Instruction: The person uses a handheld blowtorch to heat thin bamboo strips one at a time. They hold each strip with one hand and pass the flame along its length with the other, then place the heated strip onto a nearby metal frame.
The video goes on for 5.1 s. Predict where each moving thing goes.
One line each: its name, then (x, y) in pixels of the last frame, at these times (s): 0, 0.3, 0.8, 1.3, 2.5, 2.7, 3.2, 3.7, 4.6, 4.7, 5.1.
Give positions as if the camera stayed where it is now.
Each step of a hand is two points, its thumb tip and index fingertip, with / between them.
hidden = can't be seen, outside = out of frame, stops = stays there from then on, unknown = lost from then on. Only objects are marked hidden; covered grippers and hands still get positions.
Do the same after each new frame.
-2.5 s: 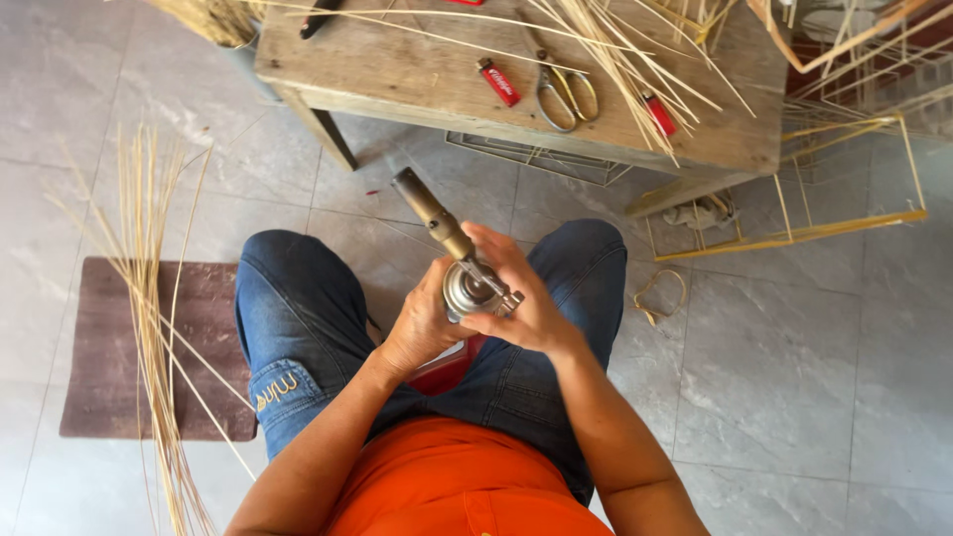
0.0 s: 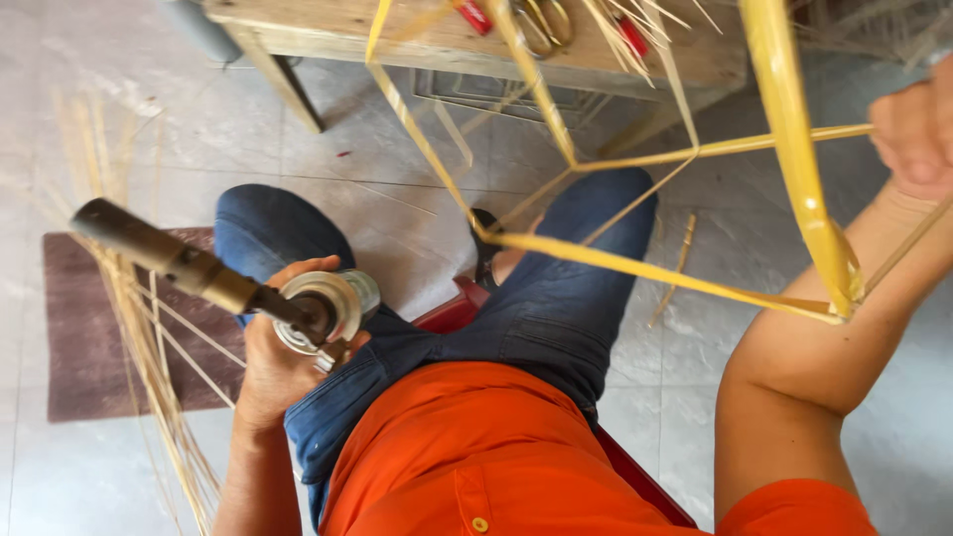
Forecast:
blowtorch with green gas canister: (305, 310) (301, 316) (290, 298) (295, 291) (311, 290) (312, 291) (314, 292) (341, 301) (399, 318) (416, 301) (450, 280)
yellow metal wire frame: (625, 164) (487, 147) (377, 142) (388, 137) stops
pair of thin bamboo strips: outside outside outside outside outside outside (316, 71) (308, 95) (331, 94) stops
left hand: (370, 337)/(323, 264) (361, 346)/(320, 269) (339, 325)/(297, 254) (347, 319)/(303, 247) (353, 324)/(314, 252) (350, 323)/(310, 250) (353, 334)/(312, 256) (373, 344)/(335, 273) (401, 366)/(354, 293) (341, 341)/(296, 297) (213, 337)/(203, 345)
right hand: outside (686, 69)/(648, 89) (452, 119)/(435, 125) outside unknown

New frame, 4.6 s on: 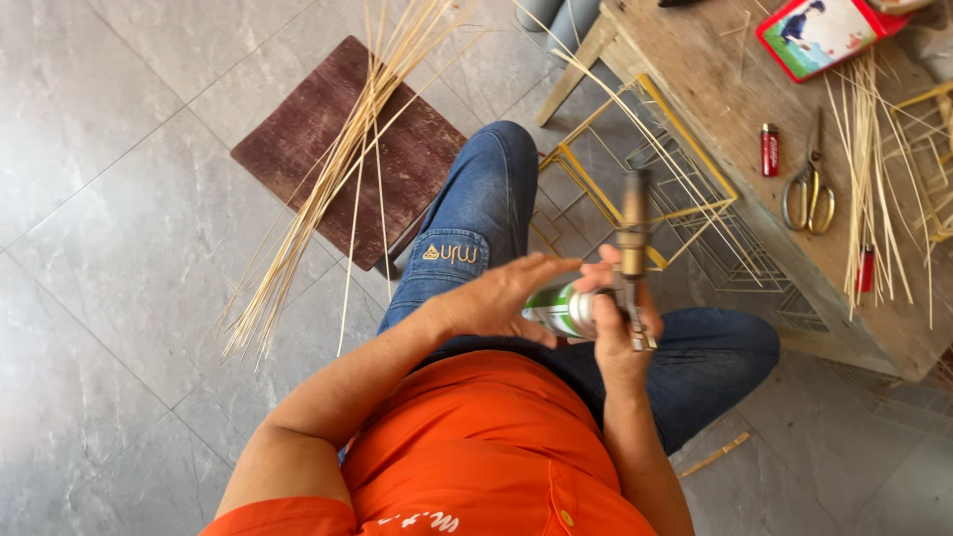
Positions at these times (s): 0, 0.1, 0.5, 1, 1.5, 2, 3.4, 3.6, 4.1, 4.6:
blowtorch with green gas canister: (599, 305) (617, 305) (641, 312) (644, 314) (647, 315) (650, 316) (666, 319) (665, 319) (660, 325) (645, 332)
thin bamboo strip: hidden hidden hidden (354, 204) (346, 263) (336, 301) (263, 251) (253, 257) (412, 197) (575, 138)
left hand: (547, 336)/(573, 259) (521, 281)/(530, 225) (390, 190)/(377, 188) (387, 185)/(379, 190) (367, 235)/(368, 232) (348, 322)/(354, 315) (251, 289)/(268, 250) (254, 279)/(278, 248) (375, 242)/(393, 224) (429, 238)/(445, 220)
right hand: (602, 297)/(596, 275) (630, 296)/(628, 268) (665, 299)/(675, 263) (665, 300)/(673, 264) (670, 301)/(679, 265) (673, 300)/(681, 265) (687, 301)/(694, 265) (686, 302)/(697, 264) (680, 310)/(678, 277) (650, 322)/(641, 285)

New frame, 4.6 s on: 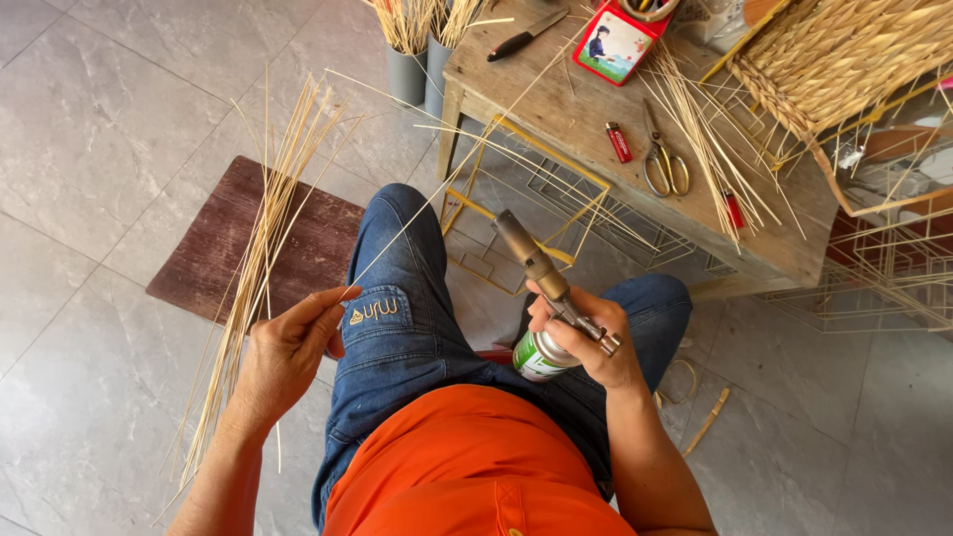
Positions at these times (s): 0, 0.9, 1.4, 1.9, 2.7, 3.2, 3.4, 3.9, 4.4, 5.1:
blowtorch with green gas canister: (557, 331) (651, 270) (589, 306) (563, 328) (542, 294) (590, 294) (572, 321) (599, 299) (576, 296) (577, 280)
thin bamboo strip: (439, 191) (477, 200) (483, 187) (480, 186) (592, 204) (504, 184) (500, 161) (501, 168) (527, 204) (504, 216)
left hand: (341, 312)/(354, 291) (343, 326)/(357, 302) (346, 317)/(360, 294) (354, 303)/(369, 280) (462, 285)/(476, 267) (411, 255)/(418, 246) (404, 240)/(410, 232) (407, 247)/(413, 239) (448, 259)/(460, 246) (418, 272)/(424, 260)
right hand: (556, 319)/(540, 291) (668, 240)/(659, 206) (593, 295)/(573, 272) (568, 322)/(545, 298) (550, 282)/(534, 235) (604, 279)/(589, 227) (581, 313)/(558, 269) (612, 284)/(594, 244) (594, 283)/(576, 230) (592, 264)/(575, 212)

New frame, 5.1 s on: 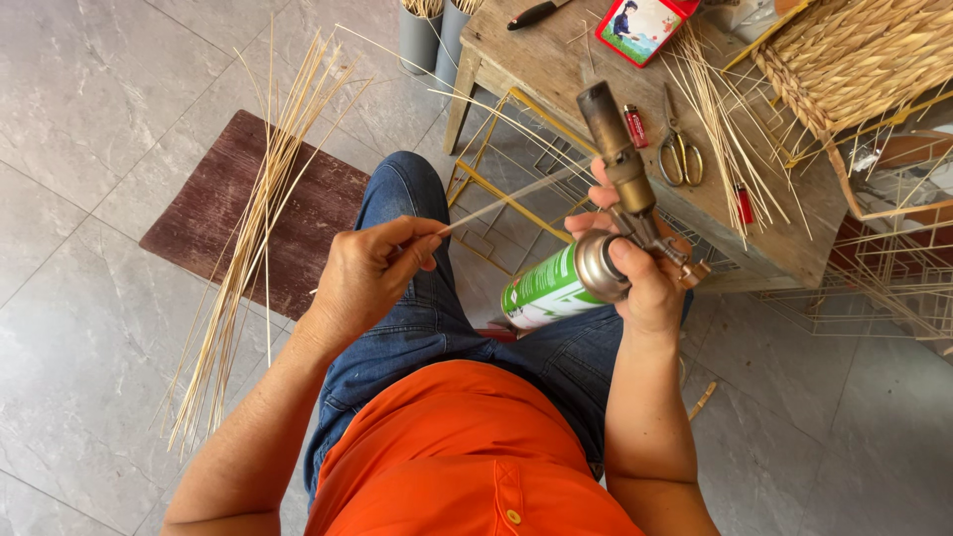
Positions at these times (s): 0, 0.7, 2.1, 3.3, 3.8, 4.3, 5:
blowtorch with green gas canister: (600, 262) (578, 307) (618, 245) (608, 288) (554, 311) (629, 260) (538, 246)
thin bamboo strip: (529, 189) (531, 140) (522, 175) (509, 137) (479, 134) (479, 153) (500, 216)
left hand: (435, 241)/(441, 229) (429, 211)/(436, 200) (424, 236)/(428, 221) (432, 201)/(439, 197) (432, 198)/(440, 197) (429, 222)/(438, 219) (405, 286)/(414, 280)
right hand: (618, 246)/(605, 191) (591, 297)/(571, 249) (643, 224)/(630, 169) (628, 274)/(612, 223) (563, 301)/(538, 256) (652, 245)/(638, 191) (544, 230)/(532, 182)

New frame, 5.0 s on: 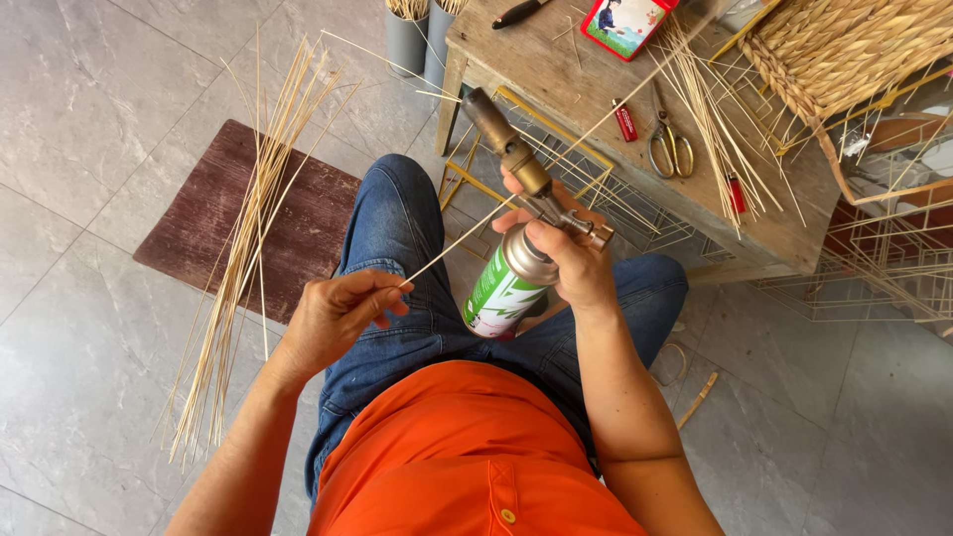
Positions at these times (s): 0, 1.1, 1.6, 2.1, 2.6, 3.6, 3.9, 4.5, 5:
blowtorch with green gas canister: (529, 246) (569, 287) (612, 255) (588, 231) (516, 255) (601, 271) (653, 234) (692, 210) (693, 273)
thin bamboo strip: (491, 217) (460, 139) (485, 145) (512, 234) (553, 203) (475, 146) (488, 154) (497, 165) (290, 120)
left hand: (398, 290)/(408, 284) (395, 219)/(402, 211) (398, 235)/(404, 226) (391, 286)/(401, 276) (444, 257)/(453, 242) (366, 240)/(372, 227) (368, 249)/(373, 237) (364, 260)/(371, 249) (299, 148)/(305, 131)
right hand: (534, 230)/(521, 182) (581, 274)/(559, 223) (632, 233)/(617, 179) (606, 209)/(594, 154) (524, 240)/(508, 194) (614, 253)/(598, 210) (675, 206)/(668, 165) (731, 176)/(722, 138) (730, 249)/(727, 206)

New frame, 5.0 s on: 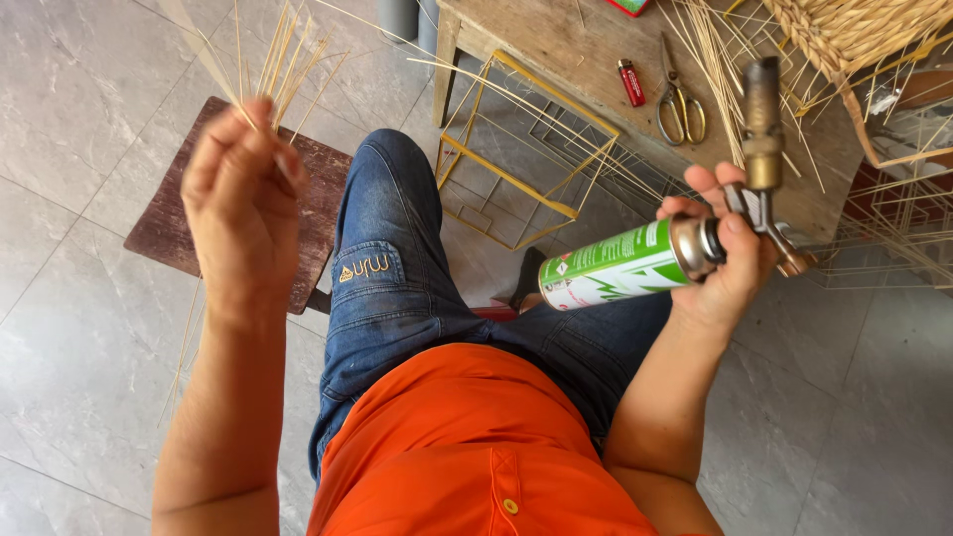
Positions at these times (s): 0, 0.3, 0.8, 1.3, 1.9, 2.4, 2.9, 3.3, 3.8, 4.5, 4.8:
blowtorch with green gas canister: (694, 246) (736, 277) (721, 268) (704, 245) (700, 256) (691, 266) (679, 273) (671, 271) (661, 273) (596, 275) (637, 250)
thin bamboo strip: (238, 107) (389, 58) (516, 94) (546, 121) (516, 103) stops
thin bamboo strip: hidden hidden hidden hidden hidden hidden hidden (237, 237) (221, 239) (434, 135) (463, 141)
left hand: (262, 136)/(267, 116) (343, 32)/(337, 24) (543, 118)/(542, 116) (570, 148)/(564, 148) (478, 158)/(481, 145) (257, 225)/(249, 225) (255, 222)/(245, 225) (239, 225)/(234, 227) (223, 225)/(222, 217) (312, 239)/(314, 221) (318, 246)/(319, 226)
right hand: (734, 219)/(730, 172) (783, 262)/(781, 211) (766, 255)/(761, 211) (741, 228)/(735, 191) (737, 239)/(733, 200) (731, 248)/(727, 206) (712, 256)/(708, 216) (703, 255)/(699, 214) (692, 248)/(686, 212) (615, 254)/(605, 207) (661, 227)/(653, 180)

